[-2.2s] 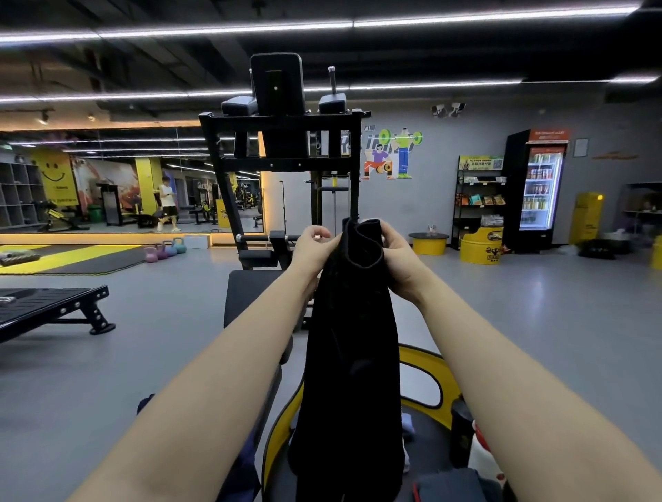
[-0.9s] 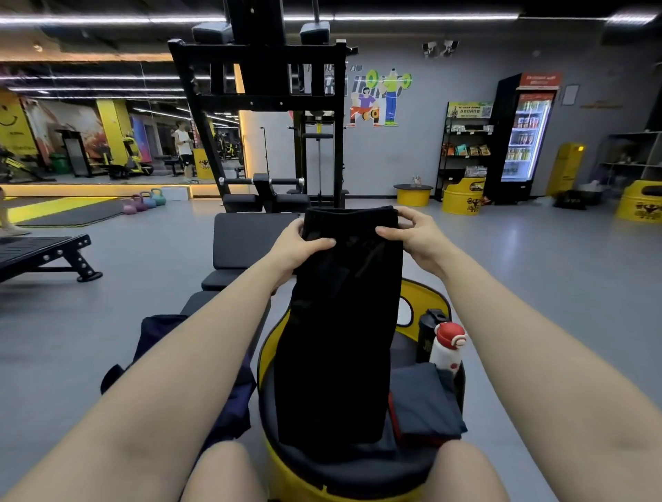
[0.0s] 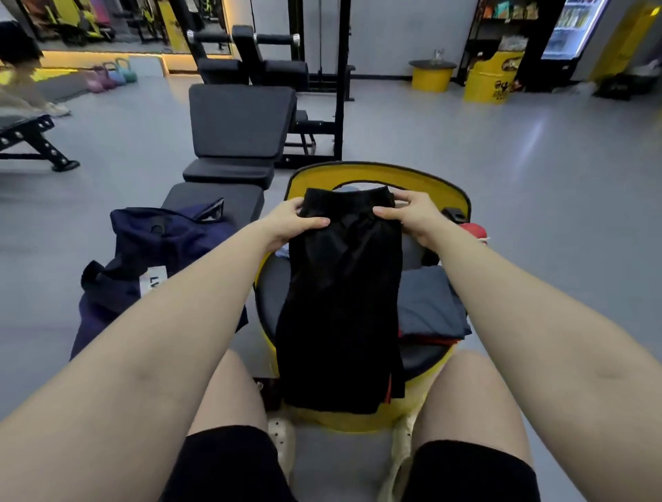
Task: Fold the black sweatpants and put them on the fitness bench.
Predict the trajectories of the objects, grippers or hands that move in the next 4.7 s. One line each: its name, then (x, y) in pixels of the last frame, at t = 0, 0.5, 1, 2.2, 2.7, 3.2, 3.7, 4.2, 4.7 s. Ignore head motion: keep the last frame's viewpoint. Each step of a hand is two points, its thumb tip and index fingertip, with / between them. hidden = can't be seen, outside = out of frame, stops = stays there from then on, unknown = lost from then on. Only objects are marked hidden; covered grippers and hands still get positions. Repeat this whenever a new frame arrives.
black sweatpants: (342, 302) (336, 296) (331, 291) (334, 284) (330, 286) (332, 287) (331, 288) (333, 283) (333, 290)
left hand: (328, 222)/(321, 208) (327, 209)/(316, 206) (322, 211)/(311, 209) (322, 304)/(321, 288) (294, 324)/(277, 328) (297, 337)/(285, 337) (293, 347)/(286, 345) (300, 345)/(300, 321) (304, 348)/(302, 340)
right hand: (373, 212)/(375, 197) (358, 202)/(363, 198) (351, 209)/(355, 206) (360, 299)/(359, 282) (362, 327)/(371, 306) (378, 333)/(387, 342) (377, 340)/(388, 338) (376, 325)/(381, 317) (384, 345)/(397, 339)

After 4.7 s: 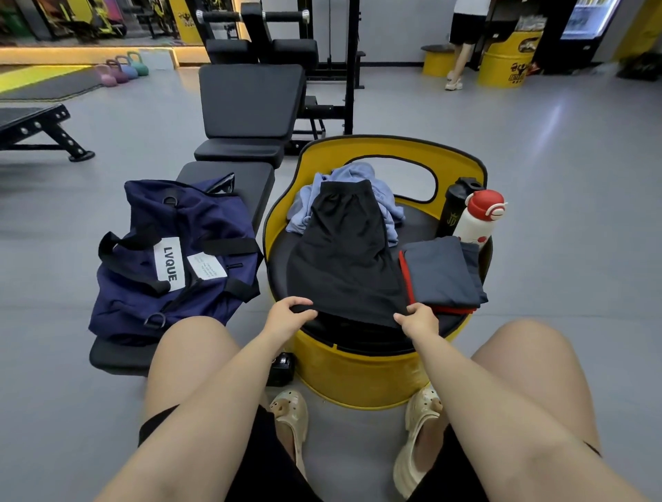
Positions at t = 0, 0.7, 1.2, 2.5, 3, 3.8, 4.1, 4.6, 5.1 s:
black sweatpants: (344, 256) (345, 253) (349, 261) (343, 243) (347, 247) (334, 233) (330, 222) (348, 188) (353, 230)
left hand: (315, 312)/(313, 304) (290, 297)/(304, 287) (292, 284)/(298, 278) (304, 211)/(296, 207) (364, 216)/(357, 194) (337, 200)/(335, 194) (327, 185)/(325, 178) (323, 162)/(319, 151) (316, 224)/(323, 209)
right hand: (397, 312)/(409, 307) (396, 292)/(393, 287) (411, 285)/(407, 284) (372, 206)/(373, 210) (362, 208)/(364, 206) (357, 238)/(355, 228) (358, 226)/(358, 222) (384, 170)/(381, 160) (396, 217)/(387, 206)

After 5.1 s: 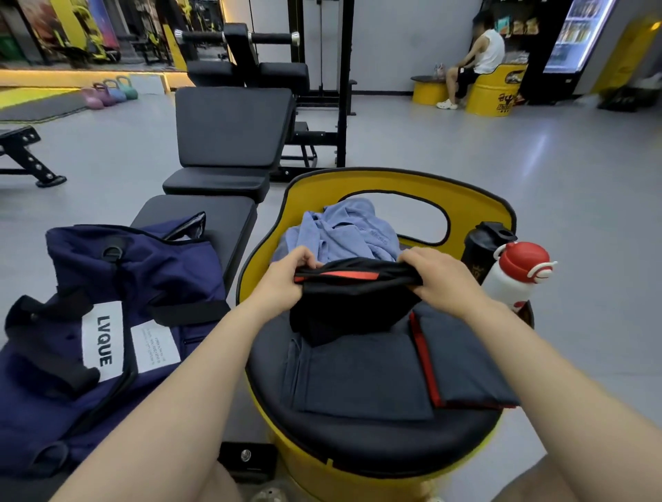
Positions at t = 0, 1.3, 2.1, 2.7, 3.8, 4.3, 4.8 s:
black sweatpants: (354, 298) (366, 377) (367, 340) (362, 405) (357, 376) (361, 357) (361, 359)
left hand: (304, 288)/(314, 272) (310, 389)/(323, 376) (280, 312)/(306, 297) (289, 410)/(298, 399) (296, 345)/(287, 347) (313, 353)/(301, 345) (311, 341)/(290, 363)
right hand: (411, 282)/(400, 266) (421, 397)/(414, 376) (433, 330)/(426, 309) (417, 428)/(415, 417) (399, 418)/(407, 383) (416, 368)/(421, 376) (414, 366)/(428, 383)

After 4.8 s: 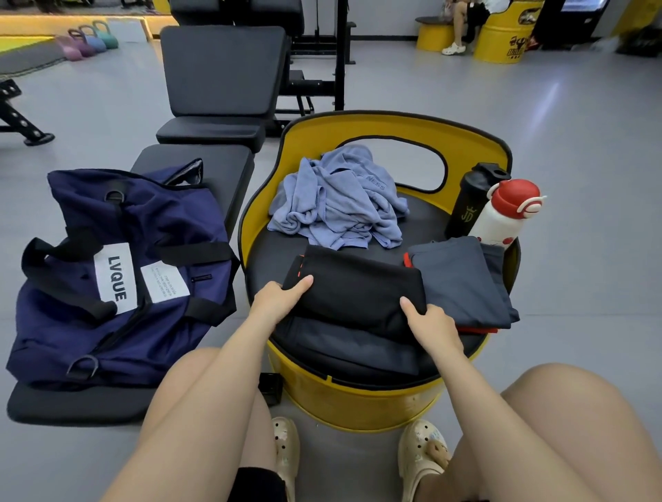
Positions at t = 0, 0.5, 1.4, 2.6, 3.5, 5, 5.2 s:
black sweatpants: (357, 291) (353, 293) (353, 310) (341, 269) (340, 260) (312, 245) (310, 245)
folded dark gray pants: (350, 345) (350, 345) (346, 359) (340, 302) (343, 290) (312, 276) (296, 276)
left hand: (311, 274)/(292, 296) (307, 275)/(288, 276) (298, 295)/(286, 279) (336, 278)/(325, 245) (338, 257)/(330, 233) (296, 256)/(298, 232) (293, 254)/(296, 230)
right hand: (406, 296)/(418, 312) (396, 293)/(409, 299) (398, 322)/(429, 304) (353, 284)/(356, 249) (353, 263)/(356, 250) (328, 264)/(332, 238) (325, 263)/(330, 238)

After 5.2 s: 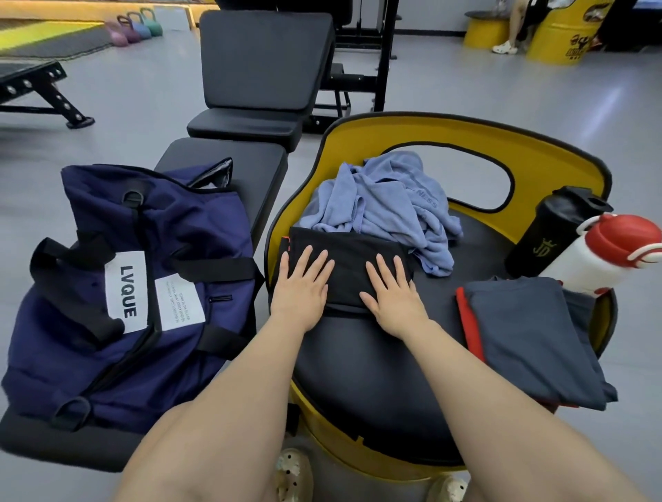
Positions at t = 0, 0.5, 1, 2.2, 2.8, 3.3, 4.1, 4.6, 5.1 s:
folded gray garment with red trim: (534, 340) (534, 340) (536, 345) (459, 400) (387, 384) (366, 382) (345, 326) (338, 330) (338, 330)
left hand: (327, 280)/(332, 251) (411, 297)/(421, 266) (490, 301)/(476, 275) (413, 376)/(386, 354) (342, 369)/(322, 346) (363, 378)/(358, 328) (338, 316)/(331, 279) (243, 305)/(228, 250) outside
right hand: (363, 291)/(370, 261) (476, 297)/(490, 268) (503, 327)/(511, 298) (450, 397)/(451, 343) (380, 397)/(384, 331) (377, 385)/(393, 338) (357, 327)/(369, 293) (311, 305)/(326, 257) (152, 273)/(186, 197)

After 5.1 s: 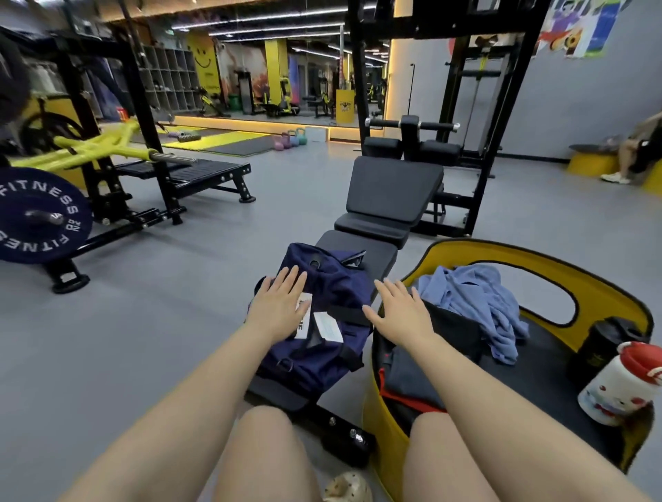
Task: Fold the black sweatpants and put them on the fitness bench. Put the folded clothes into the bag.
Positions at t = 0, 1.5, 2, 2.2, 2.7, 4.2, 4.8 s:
navy duffel bag: (312, 316) (309, 320) (307, 307) (309, 299) (319, 305) (314, 319) (317, 320)
left hand: (308, 295)/(302, 267) (302, 335)/(306, 313) (284, 310)/(290, 296) (275, 293)/(279, 274) (263, 285)/(284, 258) (281, 334)/(296, 300) (281, 335)/(304, 303)
right hand: (364, 302)/(376, 275) (319, 326)/(324, 314) (353, 293)/(351, 298) (358, 270)/(355, 277) (387, 263)/(380, 261) (389, 315)/(400, 312) (445, 359)/(476, 363)

